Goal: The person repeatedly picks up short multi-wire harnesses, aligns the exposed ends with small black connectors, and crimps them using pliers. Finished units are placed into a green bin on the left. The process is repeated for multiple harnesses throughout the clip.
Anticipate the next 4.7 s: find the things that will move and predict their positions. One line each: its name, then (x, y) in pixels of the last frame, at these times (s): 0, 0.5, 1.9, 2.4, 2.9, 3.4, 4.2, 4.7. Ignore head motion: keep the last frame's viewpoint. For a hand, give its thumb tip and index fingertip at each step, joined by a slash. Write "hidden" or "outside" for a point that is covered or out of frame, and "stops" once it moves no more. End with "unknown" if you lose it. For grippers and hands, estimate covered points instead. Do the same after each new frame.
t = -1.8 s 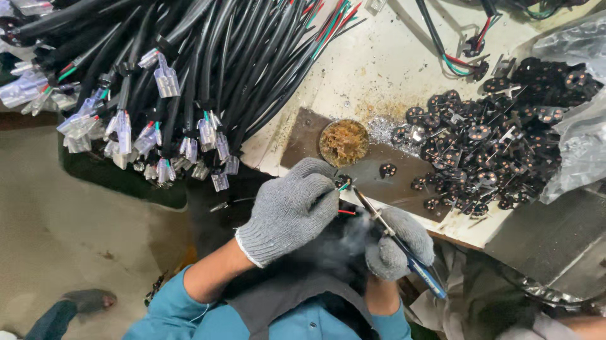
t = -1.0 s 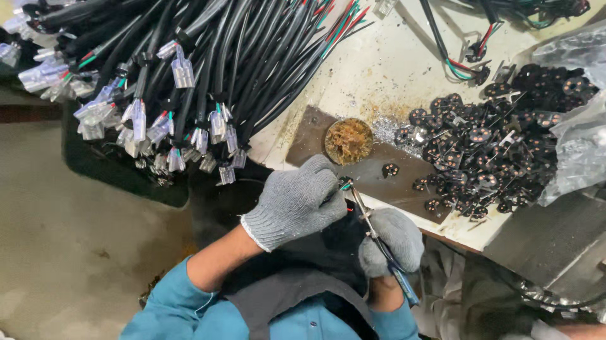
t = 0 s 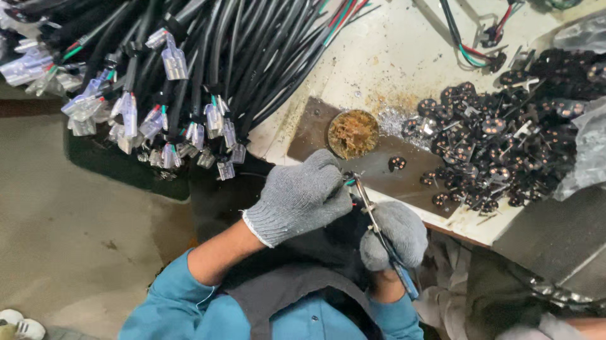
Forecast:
blue-handled soldering iron: (382, 238) (395, 234) (368, 205) (378, 194) (376, 185) (384, 181) (403, 181) (408, 201)
black wire harness with round connector end: (348, 186) (348, 183) (323, 161) (323, 161) (308, 162) (315, 160) (323, 160) (341, 186)
left hand: (348, 197)/(331, 189) (347, 196)/(331, 189) (331, 170)/(313, 167) (328, 173)/(309, 169) (312, 171)/(297, 167) (322, 165)/(307, 165) (334, 166)/(315, 160) (340, 208)/(334, 192)
right hand: (374, 228)/(379, 210) (377, 226)/(379, 211) (373, 176)/(381, 163) (386, 164)/(388, 147) (368, 160)/(378, 143) (377, 158)/(391, 142) (396, 146)/(413, 127) (368, 196)/(400, 178)

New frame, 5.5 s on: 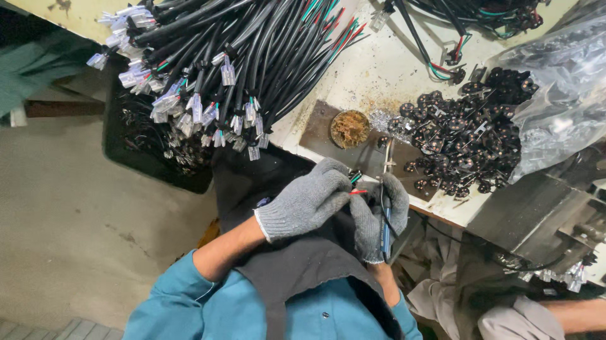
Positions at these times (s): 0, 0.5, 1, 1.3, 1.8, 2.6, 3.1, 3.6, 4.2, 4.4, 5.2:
blue-handled soldering iron: (386, 198) (389, 196) (388, 198) (382, 195) (420, 182) (359, 178) (361, 186) (363, 188) (362, 189) (362, 188) (376, 210)
black wire harness with round connector end: (350, 184) (349, 186) (347, 186) (348, 189) (339, 186) (335, 171) (337, 169) stops
left hand: (345, 201)/(345, 188) (346, 201)/(343, 188) (342, 197)/(341, 186) (342, 197)/(340, 188) (336, 188)/(335, 184) (329, 171)/(324, 170) (337, 174)/(330, 164) (345, 178)/(333, 171) stops
right hand: (356, 197)/(389, 176) (357, 195)/(391, 177) (359, 196)/(395, 178) (357, 196)/(394, 172) (385, 176)/(413, 170) (331, 171)/(354, 162) (339, 175)/(352, 166) (344, 178)/(355, 171) (341, 179)/(352, 171) (340, 179)/(353, 170) (371, 200)/(372, 187)

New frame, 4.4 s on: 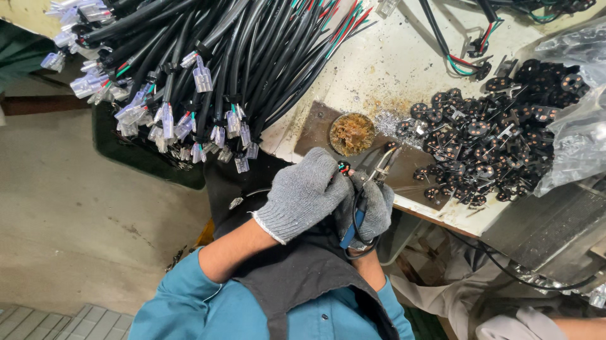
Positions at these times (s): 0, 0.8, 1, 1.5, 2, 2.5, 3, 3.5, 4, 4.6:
blue-handled soldering iron: (365, 193) (381, 217) (375, 220) (383, 217) (393, 202) (388, 219) (380, 219) (384, 212) (428, 226) (394, 180)
left hand: (346, 182)/(332, 173) (344, 182)/(331, 174) (347, 182)/(334, 173) (348, 179)/(333, 170) (347, 178)/(334, 168) (345, 181)/(333, 170) (346, 179)/(333, 171) (348, 174)/(334, 164) (347, 170)/(335, 162) (341, 168)/(329, 166)
right hand: (342, 182)/(356, 173) (376, 206)/(377, 192) (367, 215)/(371, 201) (371, 206)/(372, 196) (383, 205)/(380, 188) (381, 209)/(381, 192) (374, 206)/(370, 193) (377, 204)/(375, 189) (423, 205)/(421, 186) (384, 150)/(409, 139)

